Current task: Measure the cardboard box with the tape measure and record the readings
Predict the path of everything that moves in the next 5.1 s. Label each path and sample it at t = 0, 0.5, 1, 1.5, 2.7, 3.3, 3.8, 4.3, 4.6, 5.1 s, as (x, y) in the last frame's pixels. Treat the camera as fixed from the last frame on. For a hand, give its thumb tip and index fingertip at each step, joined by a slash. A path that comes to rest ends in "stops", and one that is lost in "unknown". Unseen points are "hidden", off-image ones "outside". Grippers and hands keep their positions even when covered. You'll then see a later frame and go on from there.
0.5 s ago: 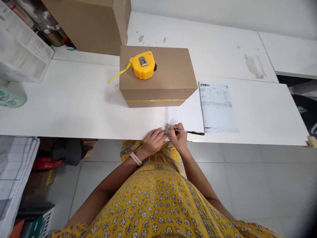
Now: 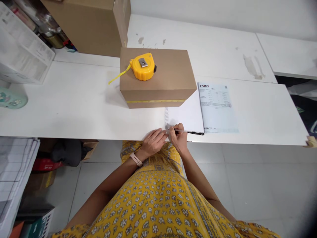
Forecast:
yellow tape measure: (144, 67) (144, 67) (144, 67) (144, 67) (144, 67) (146, 64) (165, 68) (132, 54) (96, 58) (98, 61)
black and clear pen: (187, 132) (187, 131) (187, 132) (189, 133) (205, 134) stops
left hand: (166, 141)/(168, 135) (166, 141)/(168, 135) (166, 141)/(168, 135) (166, 141)/(168, 135) (139, 97)/(130, 84) (154, 77)/(143, 59) (172, 57)/(167, 68) (128, 36)/(134, 51) (86, 39)/(97, 53) (94, 47)/(103, 59)
right hand: (171, 127)/(173, 132) (171, 127)/(173, 132) (171, 127)/(174, 132) (172, 127)/(174, 132) (200, 117)/(196, 105) (203, 114)/(200, 106) (183, 47)/(171, 66) (195, 39)/(195, 56) (196, 52)/(201, 60) (187, 60)/(190, 64)

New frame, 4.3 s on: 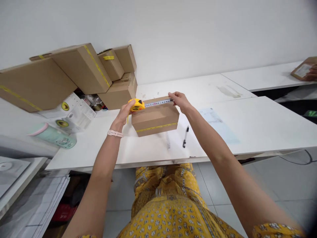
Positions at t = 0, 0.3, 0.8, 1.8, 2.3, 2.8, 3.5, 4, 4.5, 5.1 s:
yellow tape measure: (138, 105) (122, 110) (122, 111) (123, 113) (161, 144) (170, 137) (168, 138) (131, 142) (128, 124) (159, 148)
cardboard box with yellow tape: (155, 116) (155, 116) (155, 116) (155, 116) (155, 116) (155, 116) (155, 116) (155, 116) (160, 116) (158, 110)
left hand: (136, 100)/(139, 104) (119, 104)/(122, 108) (121, 106)/(124, 110) (121, 107)/(124, 112) (163, 141)/(165, 139) (171, 130)/(171, 132) (170, 130)/(170, 133) (134, 139)/(128, 135) (131, 121)/(127, 118) (161, 150)/(162, 141)
right hand: (168, 93)/(171, 99) (173, 96)/(178, 99) (170, 101)/(173, 102) (171, 101)/(175, 105) (150, 94)/(156, 99) (150, 98)/(155, 101) (151, 98)/(156, 101) (180, 96)/(177, 102) (175, 97)/(176, 100) (174, 95)/(169, 97)

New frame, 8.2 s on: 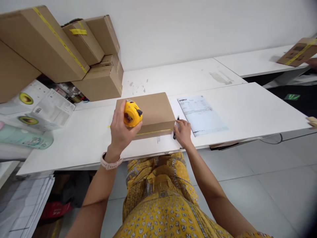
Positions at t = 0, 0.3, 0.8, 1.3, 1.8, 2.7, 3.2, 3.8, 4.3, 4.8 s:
yellow tape measure: (132, 114) (140, 115) (146, 92) stops
cardboard box with yellow tape: (149, 115) (149, 115) (149, 97) stops
black and clear pen: (176, 129) (176, 127) (178, 122) (181, 127) (175, 139) stops
left hand: (142, 122)/(125, 101) (150, 128)/(141, 110) (153, 103)/(147, 86) (163, 156)/(163, 139) (159, 151)/(162, 146) stops
right hand: (175, 125)/(176, 121) (174, 127)/(174, 123) (178, 128)/(175, 124) (180, 127)/(178, 123) (173, 130)/(167, 134) (160, 139)/(165, 142) (161, 140)/(165, 145) stops

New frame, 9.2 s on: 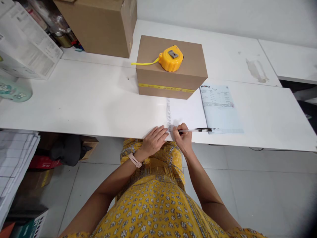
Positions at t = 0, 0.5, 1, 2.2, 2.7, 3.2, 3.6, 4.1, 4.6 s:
yellow tape measure: (172, 58) (172, 58) (172, 58) (140, 26) (125, 45) (122, 46) stops
black and clear pen: (193, 130) (203, 124) (208, 121) stops
left hand: (165, 139)/(168, 135) (167, 140)/(168, 134) (177, 75)/(171, 34) (146, 1)/(149, 22) (126, 29)/(132, 41) (122, 32)/(128, 42) stops
right hand: (174, 127)/(178, 133) (203, 113)/(198, 109) (204, 114)/(202, 104) (222, 29)/(218, 45) (202, 55)/(199, 67) (200, 55)/(196, 69) (199, 54)/(196, 69) (200, 54)/(196, 70) (207, 51)/(202, 62)

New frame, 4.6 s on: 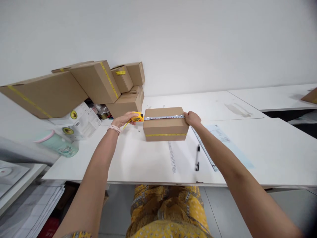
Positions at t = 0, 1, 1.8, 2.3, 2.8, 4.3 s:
yellow tape measure: (137, 117) (175, 147) (143, 146) (136, 131) (161, 169) (167, 176)
right hand: (186, 112)/(186, 117) (165, 106)/(168, 109) (192, 107)/(187, 112) (183, 112)/(186, 111) (183, 113)/(178, 111) (178, 115)/(171, 110)

